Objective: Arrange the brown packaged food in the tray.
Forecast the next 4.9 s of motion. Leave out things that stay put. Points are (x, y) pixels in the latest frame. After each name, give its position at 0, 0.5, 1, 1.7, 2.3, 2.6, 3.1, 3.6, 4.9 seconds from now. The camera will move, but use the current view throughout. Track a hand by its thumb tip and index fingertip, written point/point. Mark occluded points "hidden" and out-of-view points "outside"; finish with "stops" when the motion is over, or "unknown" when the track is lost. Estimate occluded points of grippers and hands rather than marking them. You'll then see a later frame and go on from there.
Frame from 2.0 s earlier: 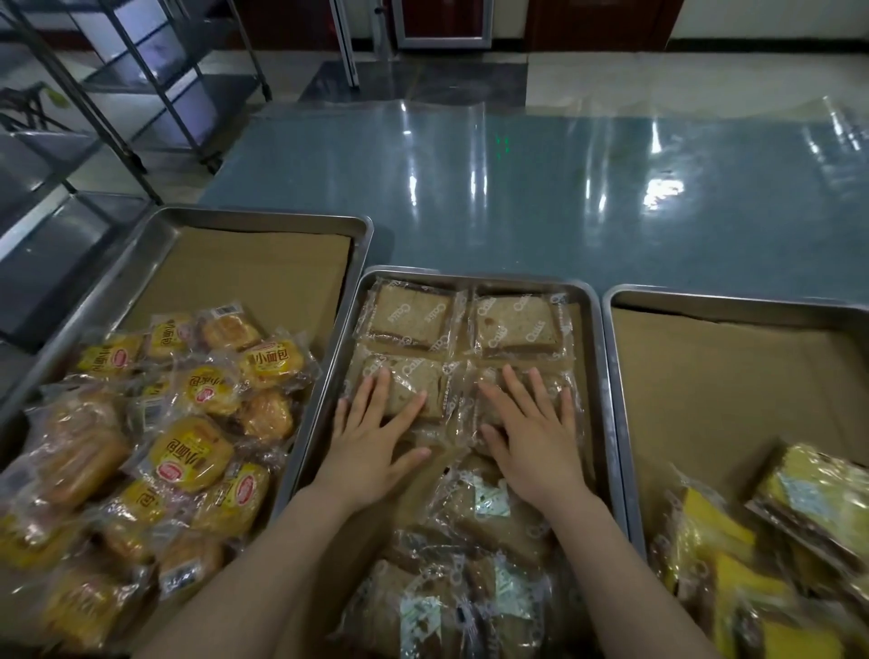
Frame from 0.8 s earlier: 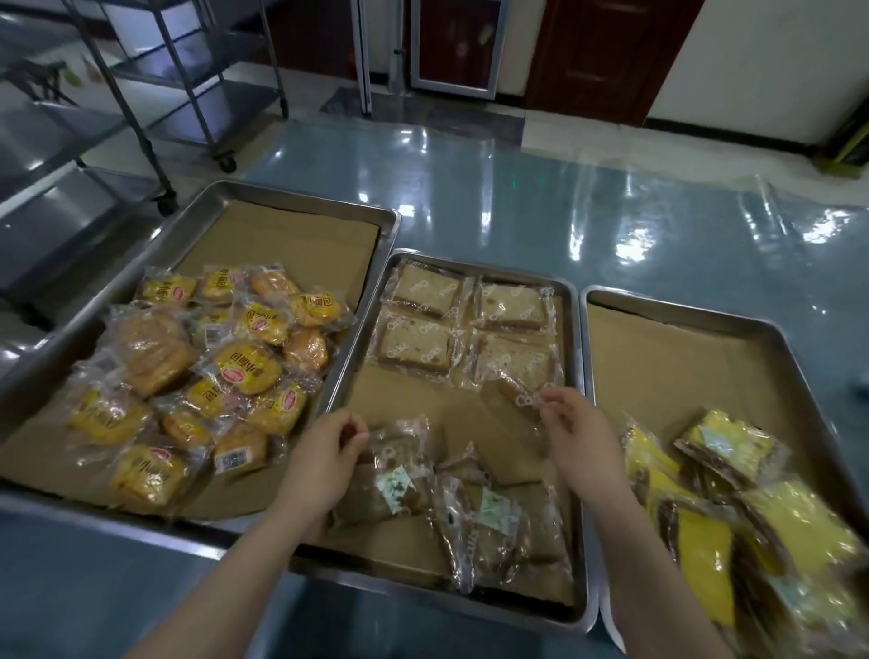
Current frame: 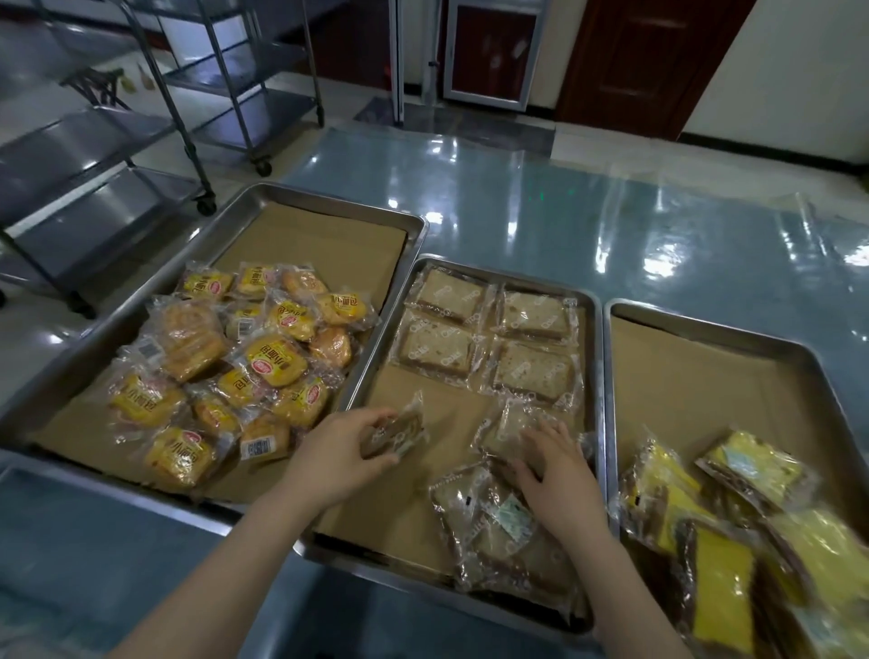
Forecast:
brown cake packet: (394, 431) (422, 425) (415, 433) (413, 418) (414, 404) stops
brown cake packet: (486, 514) (486, 514) (486, 514) (486, 514) (486, 514) (487, 514) (424, 517) (401, 510) (408, 511)
brown cake packet: (534, 564) (534, 564) (534, 564) (534, 564) (534, 564) (534, 564) (498, 528) (505, 546) (497, 545)
left hand: (398, 454)/(402, 413) (379, 469)/(420, 430) (436, 428)/(417, 383) (453, 445)/(442, 388) (431, 476)/(426, 451) (450, 487)/(439, 479) (383, 516)/(364, 499) (367, 522)/(379, 476) (444, 521)/(447, 443)
right hand: (516, 456)/(519, 420) (521, 463)/(513, 433) (536, 465)/(528, 434) (501, 428)/(511, 390) (542, 479)/(534, 460) (499, 558)/(510, 483) (500, 544)/(515, 507) (529, 491)/(527, 513) (480, 537)/(494, 476)

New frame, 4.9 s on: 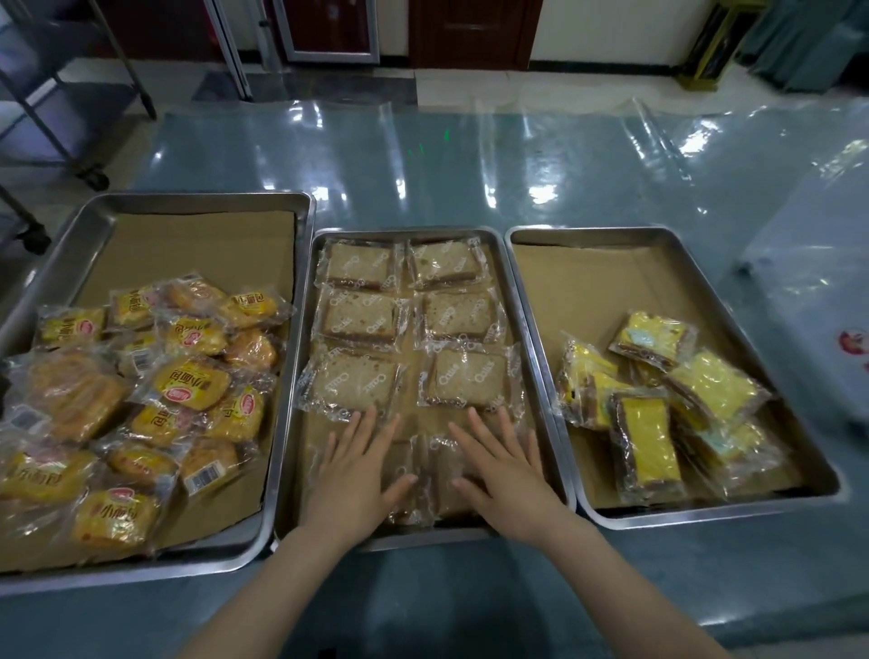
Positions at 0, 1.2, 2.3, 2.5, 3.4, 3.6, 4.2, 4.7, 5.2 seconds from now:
left hand: (416, 474)/(397, 404) (420, 434)/(396, 379) (414, 455)/(394, 396) (410, 455)/(390, 396) (412, 448)/(397, 388) (409, 415)/(390, 359) (403, 350)/(381, 313) (416, 335)/(396, 283) (468, 331)/(451, 238)
right hand: (452, 474)/(449, 418) (445, 412)/(442, 363) (446, 446)/(447, 385) (443, 447)/(444, 387) (444, 438)/(444, 379) (445, 384)/(452, 333) (434, 346)/(442, 313) (444, 331)/(452, 286) (548, 300)/(555, 240)

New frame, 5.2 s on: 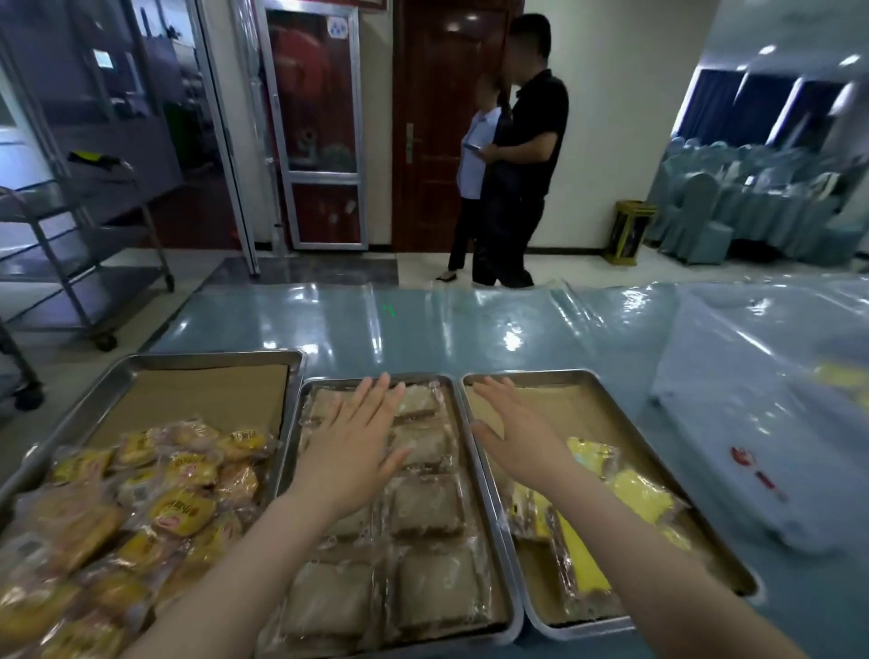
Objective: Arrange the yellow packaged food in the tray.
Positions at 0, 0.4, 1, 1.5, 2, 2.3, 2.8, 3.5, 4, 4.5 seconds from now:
yellow cake packet: (589, 457) (589, 457) (589, 457) (565, 458) (581, 389) (571, 412) (570, 402) (568, 391) stops
yellow cake packet: (527, 503) (527, 503) (527, 503) (528, 492) (507, 459) (491, 432) (514, 419) (505, 401) stops
left hand: (410, 440)/(396, 376) (482, 452)/(466, 391) (532, 501)/(529, 473) (522, 499)/(513, 493) (493, 454)/(492, 441) (486, 434)/(473, 418) (520, 427)/(519, 407) (536, 417)/(525, 396) (543, 414)/(528, 394) (537, 488)/(536, 468)
right hand: (469, 417)/(472, 377) (570, 444)/(566, 412) (621, 463)/(602, 452) (578, 459)/(586, 450) (588, 404)/(580, 394) (566, 441)/(556, 423) (565, 425)/(554, 406) (559, 422)/(554, 391) (552, 421)/(548, 391) (604, 473)/(591, 463)

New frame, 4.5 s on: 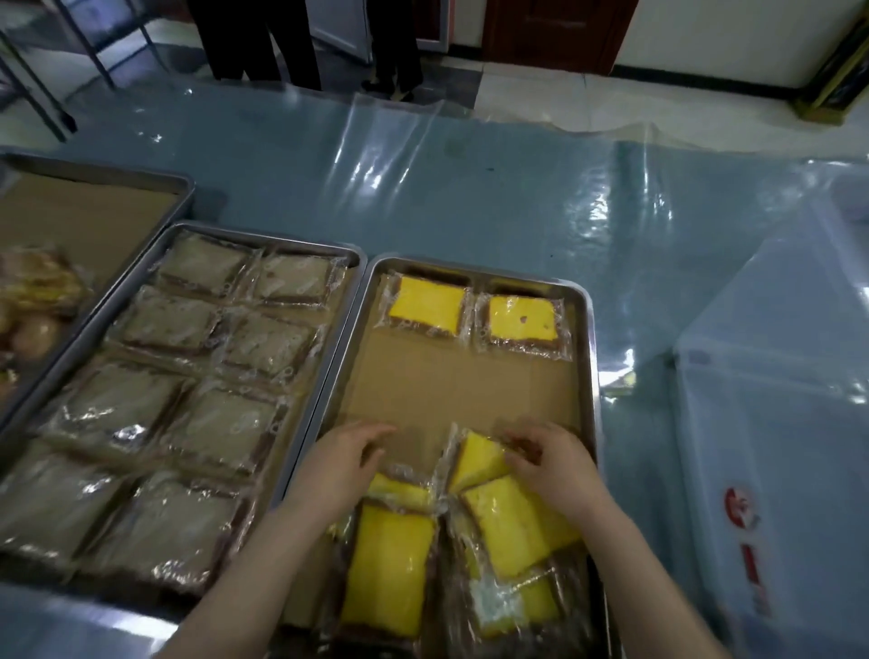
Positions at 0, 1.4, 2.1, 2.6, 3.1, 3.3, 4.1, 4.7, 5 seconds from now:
yellow cake packet: (391, 489) (413, 404) (426, 382) (422, 364) (421, 369) stops
yellow cake packet: (482, 461) (514, 389) (517, 389) (521, 387) stops
yellow cake packet: (388, 569) (388, 569) (388, 569) (388, 569) (388, 569) (388, 569) (390, 545) (386, 487) (400, 466)
yellow cake packet: (520, 523) (520, 523) (520, 523) (520, 523) (520, 523) (520, 523) (508, 488) (515, 487) (515, 491)
left hand: (382, 449)/(400, 422) (405, 425)/(415, 386) (423, 370)/(439, 338) (453, 423)/(454, 366) (446, 429)/(452, 375) (429, 424)/(439, 372) (377, 559)/(354, 484) (398, 538)/(391, 477) (344, 503)/(404, 464)
right hand: (503, 455)/(497, 433) (484, 416)/(502, 365) (490, 417)/(508, 362) (497, 422)/(494, 399) (498, 420)/(498, 396) (505, 412)/(503, 379) (480, 539)/(493, 474) (493, 528)/(501, 477) (491, 532)/(499, 481)

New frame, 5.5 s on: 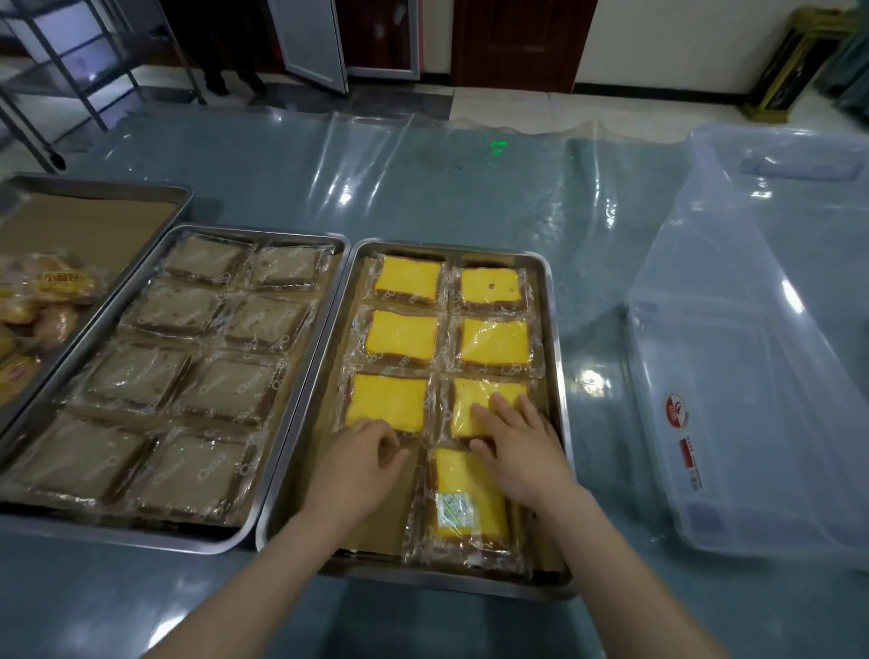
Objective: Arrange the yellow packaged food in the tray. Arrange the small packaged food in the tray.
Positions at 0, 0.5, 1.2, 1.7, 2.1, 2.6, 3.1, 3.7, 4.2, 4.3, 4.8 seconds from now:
yellow cake packet: (467, 495) (466, 494) (379, 464) (381, 497) (381, 497) (383, 503) (383, 503) (383, 503) hidden hidden hidden
yellow cake packet: hidden (512, 520) (467, 506) (486, 505) (485, 506) (483, 507) (483, 507) (483, 507) (483, 507) hidden hidden
left hand: (409, 451)/(403, 454) (453, 506)/(427, 509) (330, 500)/(360, 466) (376, 536)/(390, 504) (369, 530)/(389, 508) (426, 452)/(421, 394) (421, 468)/(415, 408) (363, 439)/(342, 374) outside outside outside
right hand: (472, 436)/(474, 396) (512, 473)/(503, 450) (467, 510)/(476, 447) (463, 514)/(452, 463) (478, 498)/(468, 461) (445, 456)/(451, 404) (443, 468)/(452, 410) (398, 429)/(406, 379) (22, 379)/(46, 330) outside outside

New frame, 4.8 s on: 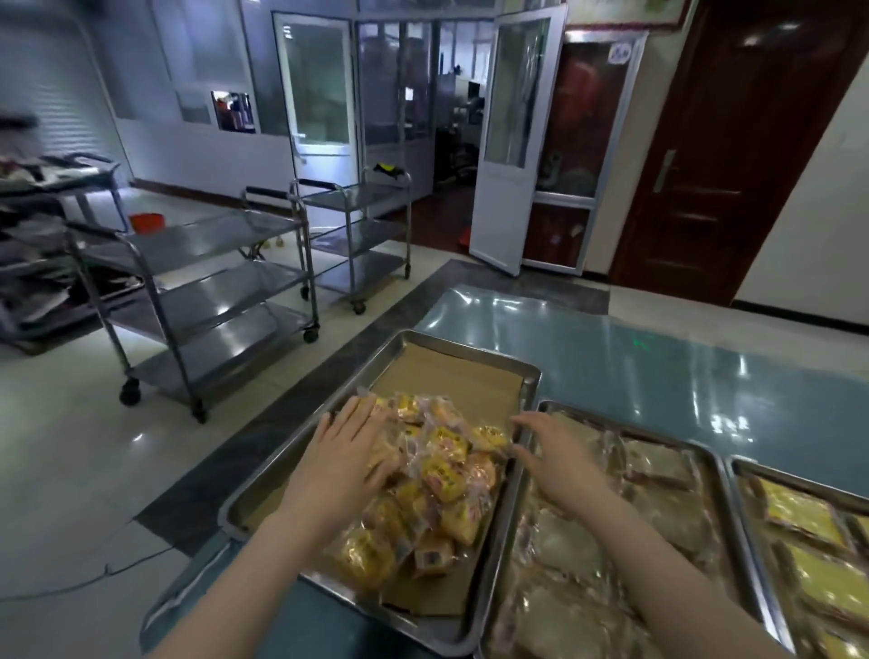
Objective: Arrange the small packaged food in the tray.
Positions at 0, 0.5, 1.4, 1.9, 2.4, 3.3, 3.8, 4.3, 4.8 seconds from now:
small yellow bun packet: (490, 439) (485, 436) (494, 399) (499, 377) stops
small yellow bun packet: (407, 408) (407, 408) (413, 408) (414, 362) (416, 350) stops
small yellow bun packet: (443, 413) (443, 413) (443, 413) (443, 413) (443, 413) (438, 361) (456, 371) stops
left hand: (394, 450)/(387, 393) (380, 421)/(385, 387) (420, 411)/(424, 383) (421, 365)/(406, 345) (425, 365)/(425, 349) (414, 370)/(421, 357) stops
right hand: (512, 445)/(508, 417) (478, 463)/(471, 446) (482, 409)/(498, 386) (489, 388)/(490, 365) (481, 389)/(483, 378) (437, 370)/(440, 360) (455, 386)/(453, 368) (448, 371)/(456, 369) (452, 387)/(462, 368)

